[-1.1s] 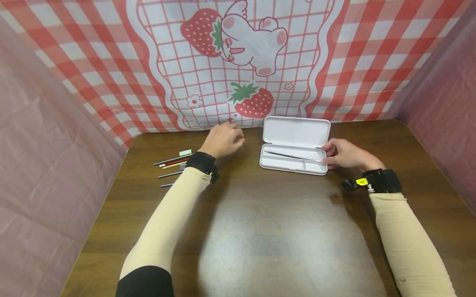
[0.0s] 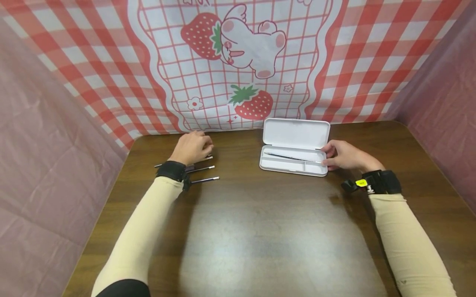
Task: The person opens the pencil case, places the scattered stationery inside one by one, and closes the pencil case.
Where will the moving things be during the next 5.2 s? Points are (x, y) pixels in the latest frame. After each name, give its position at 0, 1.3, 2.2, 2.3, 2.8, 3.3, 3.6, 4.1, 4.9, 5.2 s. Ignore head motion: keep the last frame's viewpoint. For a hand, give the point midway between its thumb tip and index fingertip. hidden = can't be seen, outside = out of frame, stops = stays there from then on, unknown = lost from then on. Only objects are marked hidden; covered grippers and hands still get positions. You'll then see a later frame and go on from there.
left hand: (216, 145) (183, 149) (180, 159) stops

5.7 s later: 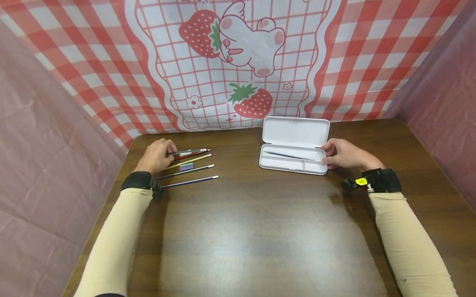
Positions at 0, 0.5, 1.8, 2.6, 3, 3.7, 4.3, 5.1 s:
black pencil with white tip: (179, 153) (179, 149) (177, 140) (186, 141) (192, 142) (205, 142) (214, 142) (225, 141)
left hand: (179, 154) (178, 150) (175, 141) (186, 143) (194, 143) (206, 143) (215, 142) (227, 141)

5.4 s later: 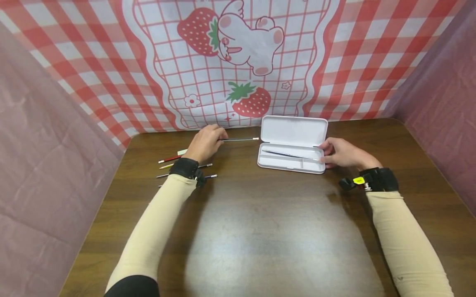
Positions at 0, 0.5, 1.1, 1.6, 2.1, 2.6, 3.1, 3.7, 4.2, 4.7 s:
black pencil with white tip: (229, 140) (238, 141) (248, 142) (257, 143) (265, 144) (280, 148) (290, 147) (292, 151) (291, 154) (291, 155)
left hand: (230, 140) (239, 141) (249, 141) (257, 142) (263, 143) (274, 145) (286, 145) (288, 148) (289, 151) (286, 152)

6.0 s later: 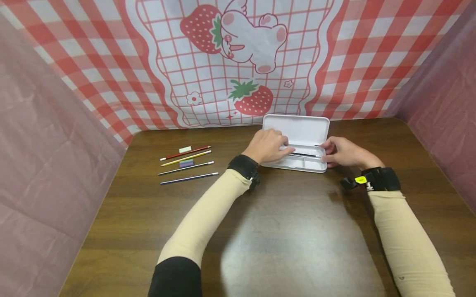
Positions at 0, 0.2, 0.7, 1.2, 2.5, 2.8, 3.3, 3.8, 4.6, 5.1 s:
left hand: (293, 148) (293, 143) (284, 141) (268, 140) (228, 139) (219, 140) (203, 143) (192, 145) (193, 148) (193, 148)

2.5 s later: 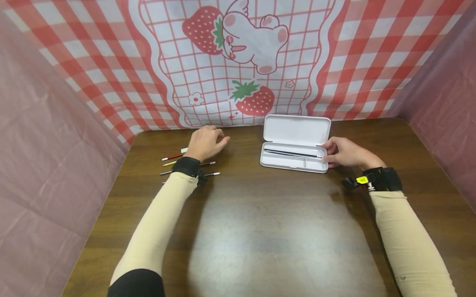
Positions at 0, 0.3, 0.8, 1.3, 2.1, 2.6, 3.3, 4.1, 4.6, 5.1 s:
pale green eraser: (184, 150) (184, 150) (184, 150) (184, 150) (188, 149) (189, 149) (189, 148) (186, 146) (185, 140) (194, 140)
left hand: (230, 139) (220, 140) (204, 144) (193, 145) (194, 148) (194, 149) (194, 148) (191, 146) (190, 140) (199, 139)

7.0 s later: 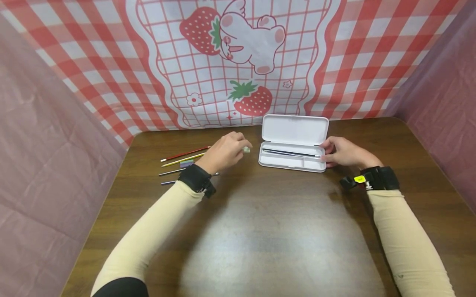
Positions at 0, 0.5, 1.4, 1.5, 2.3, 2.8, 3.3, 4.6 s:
pale green eraser: (246, 149) (256, 155) (268, 148) (270, 146) (274, 149) (273, 156) (273, 160) (273, 160)
left hand: (251, 149) (261, 154) (274, 146) (275, 145) (280, 149) (279, 156) (280, 160) (278, 161)

